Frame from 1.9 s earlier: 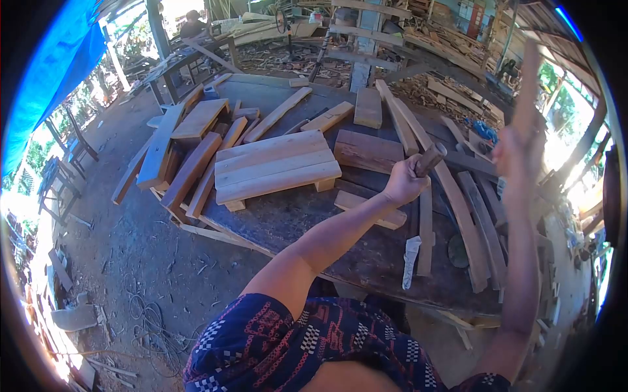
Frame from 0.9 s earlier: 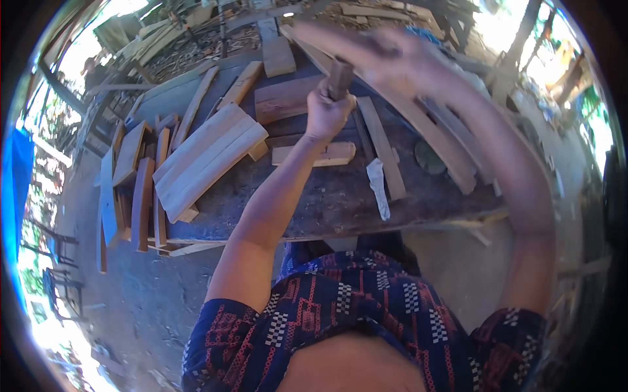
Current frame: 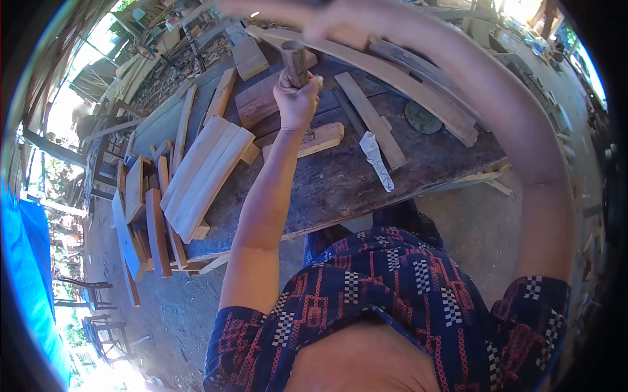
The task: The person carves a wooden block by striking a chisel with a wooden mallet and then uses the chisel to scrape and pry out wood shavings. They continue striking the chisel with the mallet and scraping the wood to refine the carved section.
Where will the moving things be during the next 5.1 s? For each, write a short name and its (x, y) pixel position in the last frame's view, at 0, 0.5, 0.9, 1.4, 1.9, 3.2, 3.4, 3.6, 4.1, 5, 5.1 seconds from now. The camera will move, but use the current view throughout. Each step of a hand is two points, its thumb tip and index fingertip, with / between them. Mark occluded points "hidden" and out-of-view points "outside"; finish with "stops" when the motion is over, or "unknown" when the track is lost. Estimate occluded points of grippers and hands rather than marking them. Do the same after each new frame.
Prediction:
wooden-handled chisel: (297, 76) (299, 75) (300, 75) (300, 83) (267, 105) (253, 144) (252, 141) (258, 136) (260, 128) (262, 120) (263, 123)
wooden block mallet: (289, 14) (350, 2) (355, 3) (356, 102) (344, 149) (343, 149) (342, 149) (342, 149) (318, 12) (257, 8) (251, 100)
left hand: (318, 78)/(312, 81) (320, 78)/(313, 81) (322, 78)/(316, 81) (323, 88)/(318, 87) (277, 90)/(270, 92) (244, 123)/(243, 129) (255, 117)/(255, 124) (267, 111)/(266, 119) (277, 109)/(274, 116) stops
right hand: (315, 33)/(320, 17) outside (327, 40)/(336, 28) (358, 127)/(362, 124) (345, 173)/(352, 166) (343, 173)/(351, 166) (344, 173)/(351, 167) (344, 173)/(350, 167) (289, 89)/(297, 36) (257, 94)/(246, 32) (298, 118)/(293, 74)

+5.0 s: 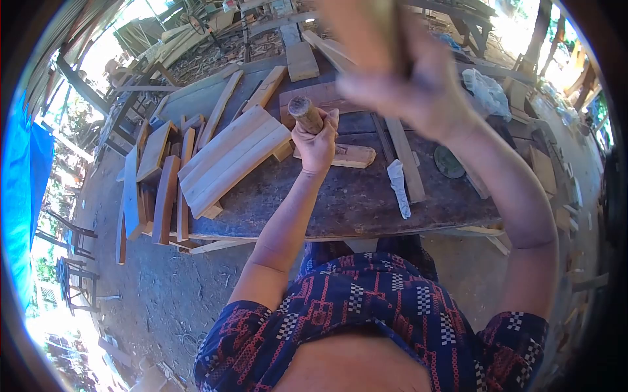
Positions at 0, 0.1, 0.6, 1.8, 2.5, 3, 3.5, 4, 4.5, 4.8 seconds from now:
wooden-handled chisel: (312, 123) (312, 127) (306, 129) (301, 110) (342, 90) (356, 88) (365, 92) (365, 89) stops
wooden block mallet: (365, 29) (318, 103) (372, 156) (374, 159) (373, 156) (489, 70) (421, 45) (398, 73) (423, 32) (405, 68)
left hand: (331, 118)/(328, 122) (331, 118)/(328, 123) (328, 117)/(321, 119) (305, 87)/(299, 92) (361, 91)/(355, 88) (374, 94)/(370, 93) (382, 98)/(376, 94) (381, 100)/(374, 95) (378, 101)/(370, 95) (376, 99)/(368, 94)
right hand: (345, 100)/(345, 44) (357, 132)/(359, 92) (370, 175)/(376, 175) (373, 179)/(381, 175) (374, 178)/(380, 175) (460, 72)/(459, 57) (406, 74)/(411, 69) (408, 97)/(415, 87) (428, 67)/(428, 57) (413, 87)/(418, 81)

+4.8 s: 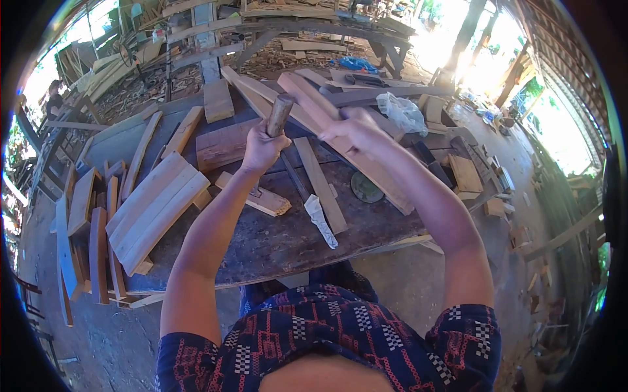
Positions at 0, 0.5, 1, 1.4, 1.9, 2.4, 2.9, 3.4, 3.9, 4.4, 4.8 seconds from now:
wooden-handled chisel: (273, 131) (270, 133) (273, 135) (278, 139) (253, 148) (210, 157) (187, 180) (195, 180) (206, 173) (216, 168) (218, 167)
wooden block mallet: (316, 108) (327, 51) (362, 42) (332, 83) (311, 175) (291, 212) (291, 212) (291, 212) (289, 177) (177, 138) (192, 150)
left hand: (289, 139)/(281, 135) (286, 140)/(279, 135) (289, 141)/(281, 136) (292, 148)/(284, 141) (273, 151)/(265, 147) (227, 148)/(221, 148) (194, 161)/(192, 164) (207, 165)/(206, 167) (226, 168)/(220, 167) (235, 165)/(230, 166) (237, 167)/(231, 168)
right hand: (324, 127)/(329, 118) (326, 99)/(329, 97) (327, 87)/(328, 84) (327, 131)/(328, 120) (321, 208)/(329, 195) (307, 241)/(318, 221) (307, 241)/(317, 217) (306, 242)/(317, 219) (304, 210)/(313, 190) (212, 167)/(214, 121) (222, 167)/(227, 125)

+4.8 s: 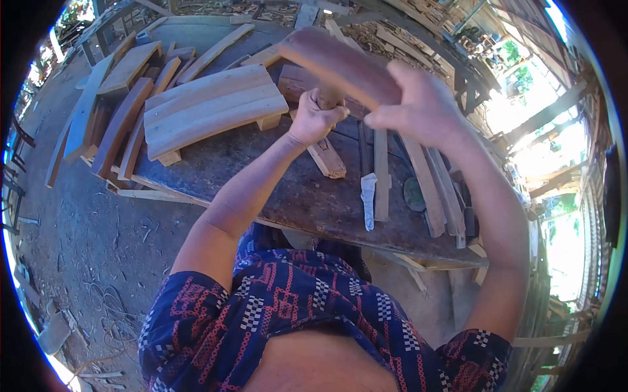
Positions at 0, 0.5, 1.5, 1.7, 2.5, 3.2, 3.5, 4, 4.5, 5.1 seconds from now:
wooden-handled chisel: (327, 101) (326, 102) (298, 73) (330, 72) (354, 87) (359, 92) (361, 91) (376, 102) (378, 106) (369, 102)
wooden block mallet: (343, 71) (396, 74) (341, 166) (342, 167) (341, 166) (343, 167) (351, 167) (471, 109) (420, 110) (437, 127)
left hand: (346, 112)/(339, 109) (349, 112)/(341, 110) (317, 67)/(312, 69) (349, 69)/(342, 68) (372, 99)/(367, 97) (375, 104)/(369, 103) (374, 105)/(372, 103) (385, 115)/(383, 109) (387, 119)/(383, 114) (381, 117)/(377, 113)
right hand: (373, 105)/(386, 74) (395, 126)/(401, 107) (342, 190)/(342, 189) (345, 189)/(342, 188) (347, 190)/(342, 187) (346, 190)/(346, 188) (357, 186)/(352, 187) (473, 125)/(467, 113) (439, 134)/(437, 135) (436, 159)/(436, 152)

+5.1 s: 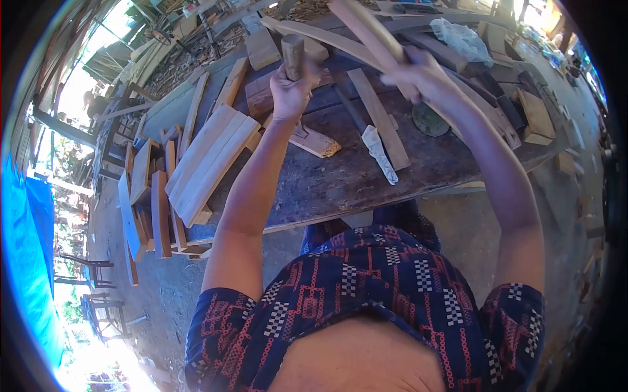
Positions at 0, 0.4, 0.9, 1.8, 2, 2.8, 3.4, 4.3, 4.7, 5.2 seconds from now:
wooden-handled chisel: (293, 74) (287, 82) (287, 85) (288, 74) (288, 90) (304, 83) (346, 92) (304, 100) (293, 105) (294, 100)
wooden block mallet: (378, 41) (394, 114) (398, 117) stops
small wooden block with carved notch: (304, 137) (304, 137) (304, 137) (304, 137) (304, 137) (320, 138) (314, 133) (308, 138) stops
left hand: (316, 78)/(309, 78) (309, 82)/(301, 84) (310, 83)/(303, 82) (308, 86)/(302, 79) (299, 123)/(291, 94) (307, 152)/(301, 129) (312, 150)/(297, 130) (317, 167)/(292, 148) stops
right hand: (384, 77)/(391, 67) (399, 125)/(414, 111) (460, 373)/(333, 298) (262, 91)/(274, 59) (279, 80)/(284, 66) (283, 48)/(291, 46) (366, 53)/(374, 54) (315, 85)/(312, 74) (310, 93)/(299, 84) (306, 83)/(298, 76)

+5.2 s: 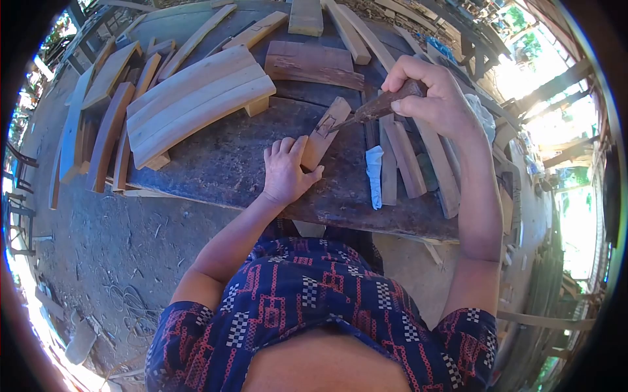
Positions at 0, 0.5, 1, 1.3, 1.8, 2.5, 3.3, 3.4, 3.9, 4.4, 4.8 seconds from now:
wooden-handled chisel: (375, 108) (367, 103) (372, 92) (366, 82) (377, 89) (379, 88) (384, 86) (384, 88) (345, 129) (360, 125) (362, 124)
wooden block mallet: (405, 159) (405, 159) (405, 159) (405, 154) (579, 188) (427, 92) (411, 160) (409, 160) (409, 171) stops
left hand: (317, 170)/(305, 138) (345, 140)/(328, 100) (391, 108)/(396, 88) (386, 100)/(388, 89) (396, 110)/(393, 100) (394, 113)/(391, 104) (398, 110)/(392, 102) (397, 110)/(391, 101) stops
right hand: (399, 103)/(397, 91) (367, 87)/(377, 79) (421, 137)/(427, 112) (402, 183)/(419, 161) (552, 175)/(560, 165) (446, 130)/(457, 114) (409, 178)/(420, 174) (408, 185)/(423, 175) (429, 291)/(424, 272) (463, 311)/(456, 292) (475, 328)/(464, 311)

